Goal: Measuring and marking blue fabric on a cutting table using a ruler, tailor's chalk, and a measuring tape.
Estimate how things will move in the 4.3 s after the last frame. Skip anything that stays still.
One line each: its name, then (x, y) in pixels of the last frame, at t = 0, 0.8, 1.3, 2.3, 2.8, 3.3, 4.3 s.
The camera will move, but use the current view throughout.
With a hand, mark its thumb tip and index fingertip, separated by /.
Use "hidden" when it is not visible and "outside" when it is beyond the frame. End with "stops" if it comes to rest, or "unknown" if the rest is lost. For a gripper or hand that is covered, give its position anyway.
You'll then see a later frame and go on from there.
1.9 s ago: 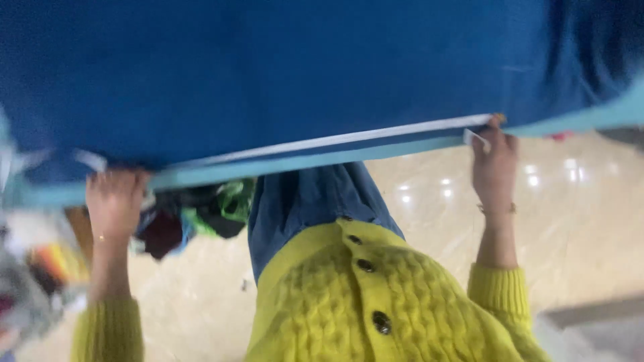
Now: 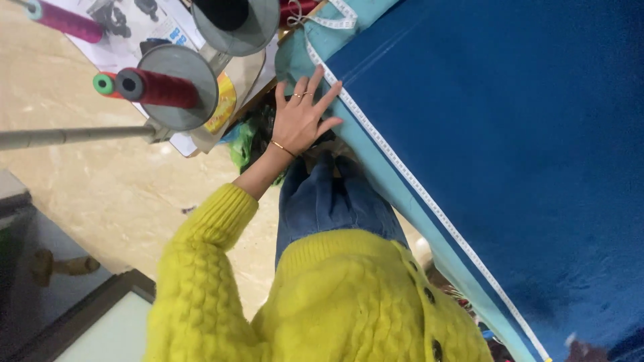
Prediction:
white measuring tape: (418, 189) (383, 155) (388, 163) (427, 210) (440, 225) (504, 218) (502, 218)
white tailor's chalk: hidden (323, 71) (402, 170) (524, 325) (557, 347) (613, 335) (595, 305)
left hand: (345, 119)/(340, 80) (339, 124)/(330, 82) (341, 126)/(332, 81) (349, 88)/(335, 80) unknown

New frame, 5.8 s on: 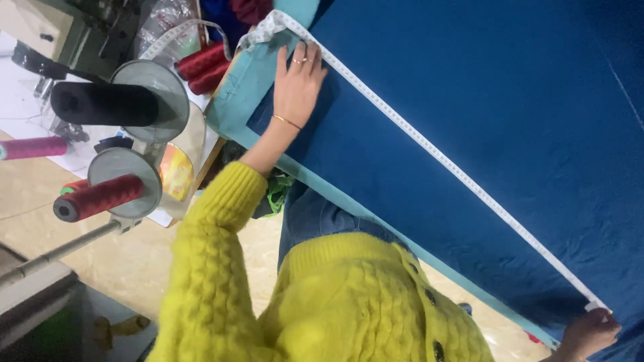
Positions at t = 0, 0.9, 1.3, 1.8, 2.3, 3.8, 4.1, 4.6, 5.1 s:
white measuring tape: (418, 138) (365, 109) (369, 114) (377, 115) (417, 150) (463, 182) (515, 193) (580, 296) (513, 212)
white tailor's chalk: (594, 307) (304, 45) (309, 36) (364, 25) (582, 277) (626, 325) (597, 306) outside hidden
left hand: (324, 66)/(316, 48) (330, 86)/(308, 53) (330, 87)/(305, 52) (331, 85)/(310, 51) (326, 69)/(323, 55) (379, 69)/(379, 64) (601, 248)/(586, 242) (566, 319)/(571, 299) (491, 242)/(483, 211)
right hand: (611, 308)/(603, 313) (308, 42)/(309, 43) (312, 34)/(305, 38) (364, 22)/(374, 24) (596, 281)/(590, 283) (628, 320)/(628, 325) (596, 305)/(599, 304) outside outside

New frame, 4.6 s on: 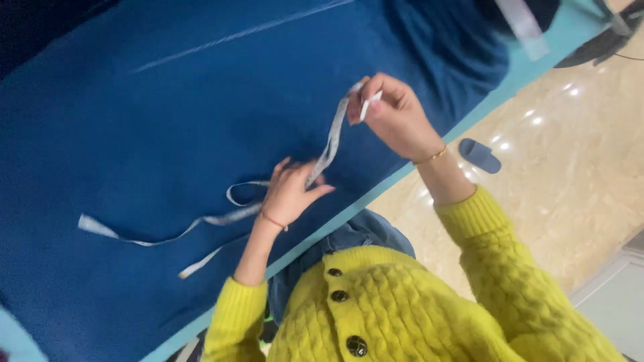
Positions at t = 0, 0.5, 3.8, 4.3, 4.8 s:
white measuring tape: (247, 209) (240, 173) hidden hidden hidden
left hand: (328, 182)/(315, 166) (256, 207)/(230, 201) (177, 278)/(143, 276) (270, 226)/(254, 207) (189, 251)/(183, 210)
right hand: (360, 103)/(361, 105) outside unknown

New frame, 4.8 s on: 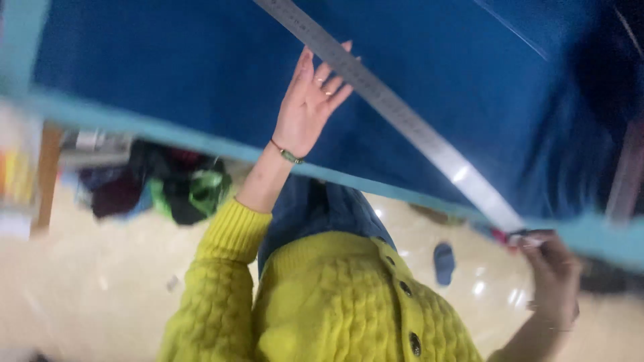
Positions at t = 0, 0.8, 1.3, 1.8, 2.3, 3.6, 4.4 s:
white tailor's chalk: hidden (419, 178) (406, 178) (452, 208) (459, 216) (479, 222) (487, 197)
long steel ruler: (372, 90) (288, 144) (288, 148) (348, 156) (371, 168) (374, 171) (365, 168)
left hand: (307, 68)/(325, 39) (199, 124)/(203, 132) (174, 112)/(123, 98) (190, 103)/(126, 92) (191, 109)/(132, 98) (174, 108)/(130, 98) (169, 149)/(116, 146)
right hand: (523, 246)/(526, 244) (422, 180)/(424, 176) (404, 178)/(407, 176) (454, 202)/(455, 201) (457, 210)/(461, 210) (479, 218)/(480, 219) (483, 192)/(487, 194)

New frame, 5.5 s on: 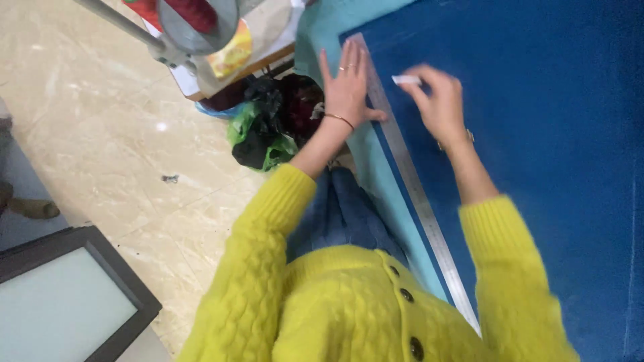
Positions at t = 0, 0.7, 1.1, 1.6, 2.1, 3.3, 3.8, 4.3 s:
white tailor's chalk: (406, 79) (342, 35) (390, 30) (494, 239) hidden hidden hidden outside
long steel ruler: (420, 201) (409, 174) (409, 172) (434, 218) (485, 268) (449, 261) (455, 260) (505, 299)
left hand: (387, 120)/(364, 47) (386, 120)/(366, 50) (385, 121)/(365, 48) (398, 171)/(419, 136) (434, 163)/(444, 146) (443, 139)/(460, 117) (448, 143)/(469, 123) (484, 351)/(522, 352)
right hand: (401, 84)/(401, 82) (343, 29)/(355, 33) (390, 33)/(401, 37) (493, 237)/(495, 238) outside unknown

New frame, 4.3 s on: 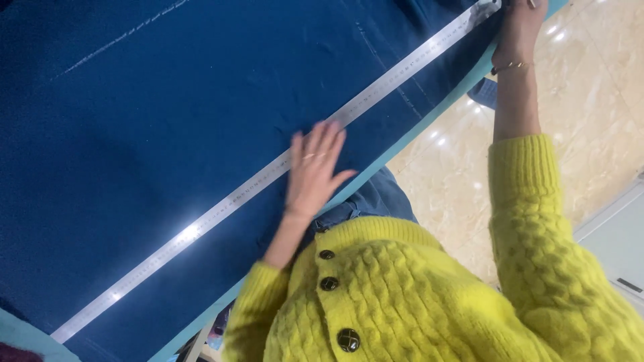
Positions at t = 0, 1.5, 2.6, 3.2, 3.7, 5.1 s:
white tailor's chalk: (531, 4) (383, 95) (47, 341) (61, 346) (54, 337) (155, 286)
long steel ruler: (287, 161) (247, 195) (151, 278) (137, 296) (134, 299) (162, 285)
left hand: (354, 169)/(340, 129) (196, 205)/(158, 198) (102, 298)/(64, 327) (99, 298)/(66, 325) (98, 301)/(61, 328) (95, 354)/(69, 357)
right hand: outside (382, 97)/(378, 91) (47, 342)/(50, 337) (57, 349)/(55, 340) (42, 338)/(43, 334) (154, 289)/(153, 284)

